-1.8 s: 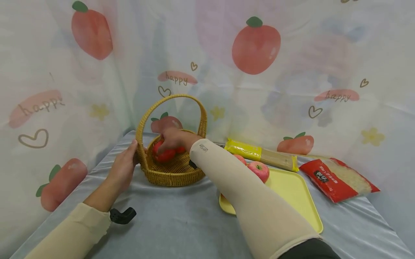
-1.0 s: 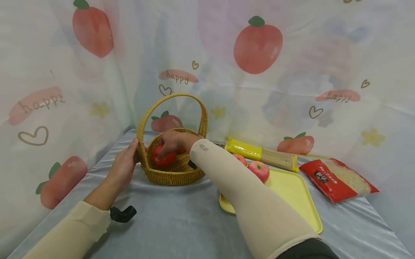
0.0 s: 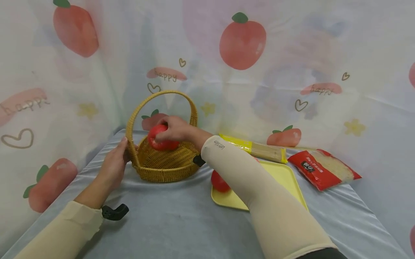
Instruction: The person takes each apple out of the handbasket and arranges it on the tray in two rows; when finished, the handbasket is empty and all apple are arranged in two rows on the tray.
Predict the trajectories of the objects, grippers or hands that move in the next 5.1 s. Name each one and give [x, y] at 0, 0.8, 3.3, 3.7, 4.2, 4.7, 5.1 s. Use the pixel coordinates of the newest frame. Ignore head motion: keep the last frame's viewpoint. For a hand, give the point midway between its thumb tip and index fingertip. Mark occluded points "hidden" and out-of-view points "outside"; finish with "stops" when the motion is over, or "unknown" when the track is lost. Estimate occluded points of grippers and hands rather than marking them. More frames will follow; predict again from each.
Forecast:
red apple: [161, 137] [172, 137] [251, 172] [251, 183] [249, 186] [253, 192] [253, 192]
right hand: [156, 133] [170, 131] [250, 166] [250, 176] [249, 179] [247, 167] [239, 157]

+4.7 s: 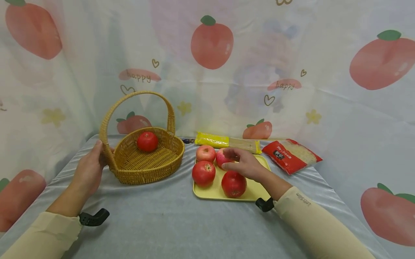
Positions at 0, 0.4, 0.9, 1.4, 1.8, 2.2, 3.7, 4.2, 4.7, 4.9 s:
right hand: [223, 159] [216, 151] [201, 143] [181, 140] [168, 137] [157, 132] [144, 139] [144, 143] stops

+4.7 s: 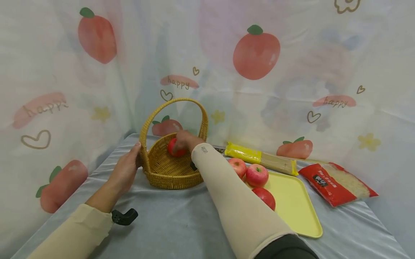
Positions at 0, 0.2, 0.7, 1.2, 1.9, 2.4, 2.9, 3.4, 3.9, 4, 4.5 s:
red apple: [178, 147] [177, 148] [175, 143] [177, 139] [182, 141] [192, 140] [211, 143] [231, 150] [248, 159] [252, 161] hidden
right hand: [175, 149] [175, 148] [174, 141] [176, 136] [180, 137] [190, 135] [209, 139] [229, 147] [245, 156] [249, 158] unknown

